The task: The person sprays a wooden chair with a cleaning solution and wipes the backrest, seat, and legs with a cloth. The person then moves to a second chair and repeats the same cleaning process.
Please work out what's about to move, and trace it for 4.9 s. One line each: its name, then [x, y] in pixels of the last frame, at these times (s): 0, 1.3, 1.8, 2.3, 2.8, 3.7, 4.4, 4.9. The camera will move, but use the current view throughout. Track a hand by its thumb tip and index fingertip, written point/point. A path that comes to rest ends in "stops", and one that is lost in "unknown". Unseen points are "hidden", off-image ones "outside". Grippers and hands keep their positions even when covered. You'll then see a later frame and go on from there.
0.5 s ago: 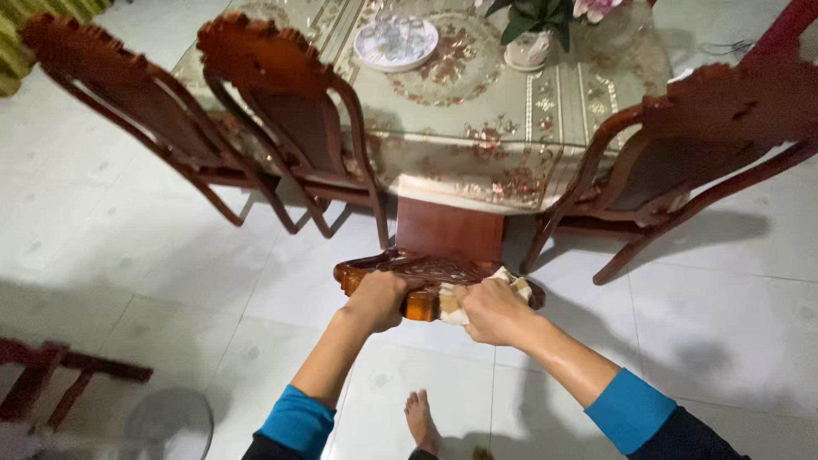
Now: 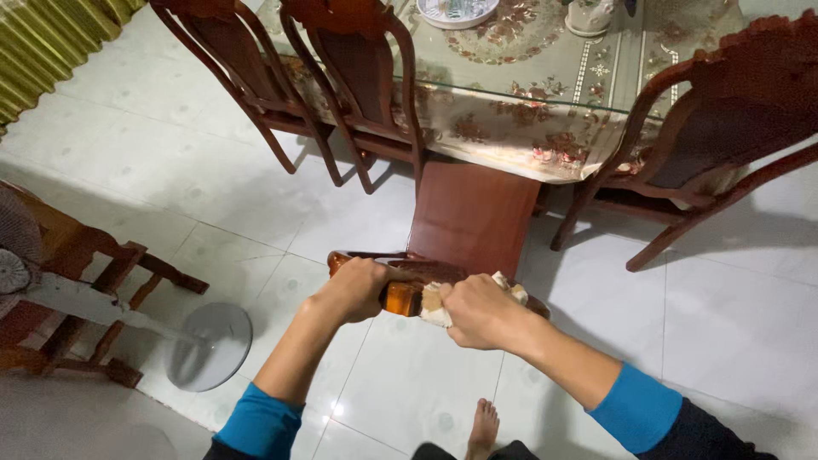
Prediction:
carved wooden chair: [454, 256] [400, 338] stops
cream and tan striped cloth: [467, 298] [344, 389] [326, 426] [343, 420] [332, 415] [286, 399] [283, 401] [296, 403]
left hand: [373, 293]/[414, 274] [266, 399]/[246, 411] outside/[248, 455] outside outside/[260, 452] [310, 433]/outside outside outside
right hand: [460, 322]/[460, 302] [304, 400]/[271, 371] [287, 458]/[248, 430] [314, 452]/[272, 429] [314, 442]/[266, 424] [243, 415]/[263, 417] [236, 417]/[252, 430] outside

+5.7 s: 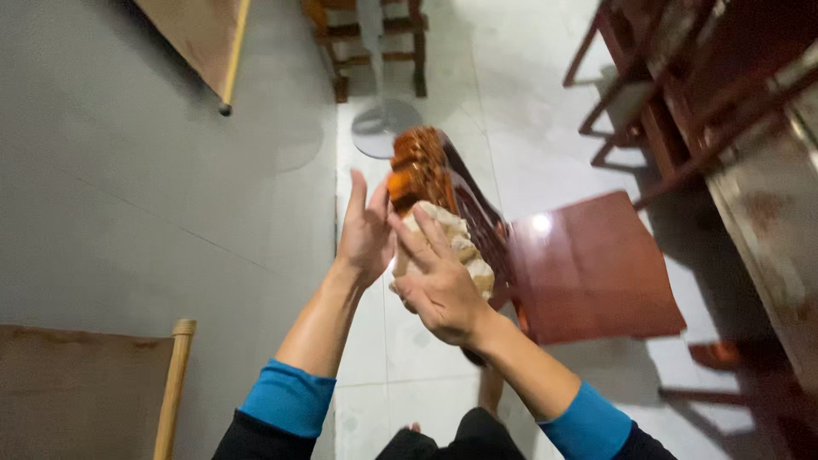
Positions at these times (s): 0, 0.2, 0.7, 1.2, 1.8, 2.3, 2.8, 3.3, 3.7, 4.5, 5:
cream and tan striped cloth: [441, 249] [451, 280] [453, 332] [426, 331] [406, 313] [395, 261] [404, 226] [423, 252] [461, 261] [450, 262] [392, 220]
left hand: [353, 172]/[407, 168] [414, 179]/[402, 161] [374, 234]/[353, 200] [348, 279]/[332, 260] [333, 246]/[286, 271] [349, 194]/[317, 228] [386, 186]/[355, 218] [341, 228]/[339, 222] [336, 231]/[336, 228] [338, 229]/[334, 229] [348, 231]/[346, 228]
right hand: [401, 285]/[402, 298] [407, 306]/[404, 290] [419, 329]/[426, 288] [391, 345]/[391, 292] [366, 329]/[363, 279] [359, 272]/[359, 225] [366, 210]/[362, 201] [402, 228]/[399, 237] [441, 245]/[442, 260] [429, 239]/[429, 259] [358, 194]/[359, 215]

